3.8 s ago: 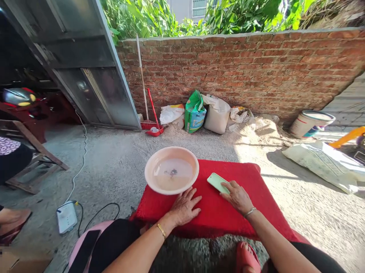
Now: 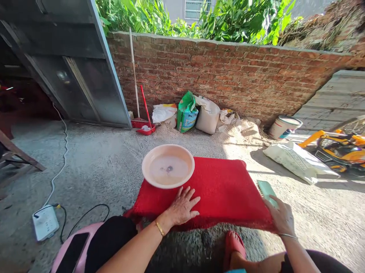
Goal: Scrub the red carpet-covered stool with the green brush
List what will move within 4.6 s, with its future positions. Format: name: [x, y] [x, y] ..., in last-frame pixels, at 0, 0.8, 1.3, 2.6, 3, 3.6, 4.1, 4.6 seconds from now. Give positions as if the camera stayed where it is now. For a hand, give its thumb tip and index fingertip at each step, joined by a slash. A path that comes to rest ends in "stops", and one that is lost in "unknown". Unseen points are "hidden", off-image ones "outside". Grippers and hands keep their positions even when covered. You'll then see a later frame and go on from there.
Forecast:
green scrub brush: hidden [217, 204] [217, 203] [177, 207] [213, 192] [236, 199] [239, 195] [203, 195]
left hand: [198, 215]/[200, 199] [192, 225]/[194, 202] [187, 224]/[193, 203] [166, 198]/[166, 201] [170, 199]/[170, 201] [176, 203]/[175, 203] [176, 203]/[177, 203] [178, 200]/[179, 203]

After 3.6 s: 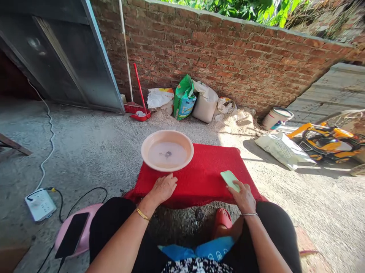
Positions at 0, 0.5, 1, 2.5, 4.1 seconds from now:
green scrub brush: [230, 180] [233, 177] [201, 177] [217, 165] [238, 173]
left hand: [175, 184]/[175, 185] [175, 184]/[176, 185] [177, 182]/[178, 184] [175, 195]/[182, 177] [176, 196]/[182, 177]
right hand: [226, 185]/[230, 181] [229, 184]/[232, 180] [203, 186]/[204, 179] [218, 173]/[218, 168] [239, 180]/[239, 175]

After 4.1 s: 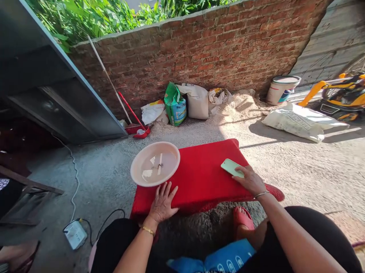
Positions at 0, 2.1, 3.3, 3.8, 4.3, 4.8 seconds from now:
green scrub brush: [233, 168] [224, 159] hidden [207, 183] stops
left hand: [175, 207]/[177, 187] [182, 212]/[179, 188] stops
right hand: [235, 176]/[235, 170] [223, 164]/[227, 163] unknown

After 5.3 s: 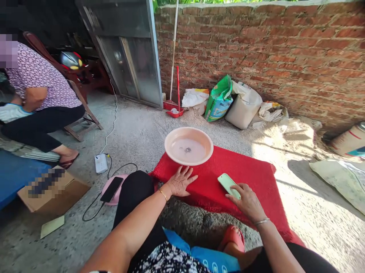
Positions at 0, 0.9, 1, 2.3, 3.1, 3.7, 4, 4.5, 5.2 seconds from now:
green scrub brush: [229, 186] [224, 188] [263, 197] [280, 208] [295, 219] [222, 202] [306, 239] [210, 205] [305, 254]
right hand: [229, 193]/[231, 187] [225, 195]/[226, 187] [260, 202]/[265, 197] [273, 214]/[279, 209] [285, 219]/[296, 221] [226, 212]/[226, 203] [302, 248]/[312, 249] [216, 214]/[213, 205] [309, 268]/[309, 262]

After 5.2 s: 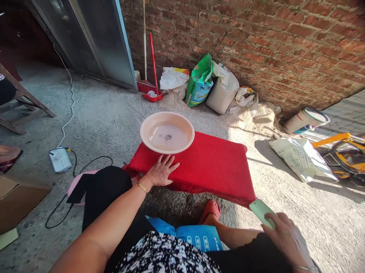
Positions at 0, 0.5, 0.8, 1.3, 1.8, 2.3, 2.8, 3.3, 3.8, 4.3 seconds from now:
green scrub brush: [263, 213] [198, 164] [200, 165] [248, 174] [237, 173] [204, 164] [226, 162] [216, 160] [213, 155] [246, 167]
right hand: [265, 222]/[265, 218] [198, 171]/[199, 166] [199, 172]/[201, 168] [244, 177]/[248, 175] [234, 181]/[238, 177] [206, 172]/[205, 164] [224, 168]/[227, 163] [216, 169]/[216, 161] [213, 163]/[214, 157] [243, 172]/[247, 169]

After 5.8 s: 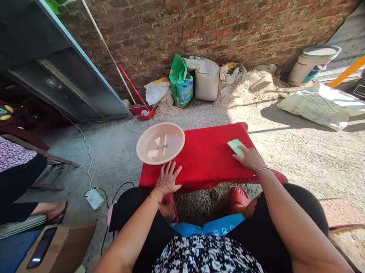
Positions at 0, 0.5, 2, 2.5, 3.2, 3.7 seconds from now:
green scrub brush: [237, 148] [232, 146] [254, 140] [217, 156] [212, 156] [227, 144]
left hand: [180, 184]/[180, 166] [185, 184]/[185, 167] [192, 186]/[198, 167] [193, 185]/[198, 168] [193, 186]/[198, 168] [202, 189]/[209, 183]
right hand: [234, 154]/[238, 146] [230, 151]/[234, 145] [249, 144]/[256, 141] [218, 164]/[217, 157] [214, 164]/[214, 157] [224, 150]/[228, 146]

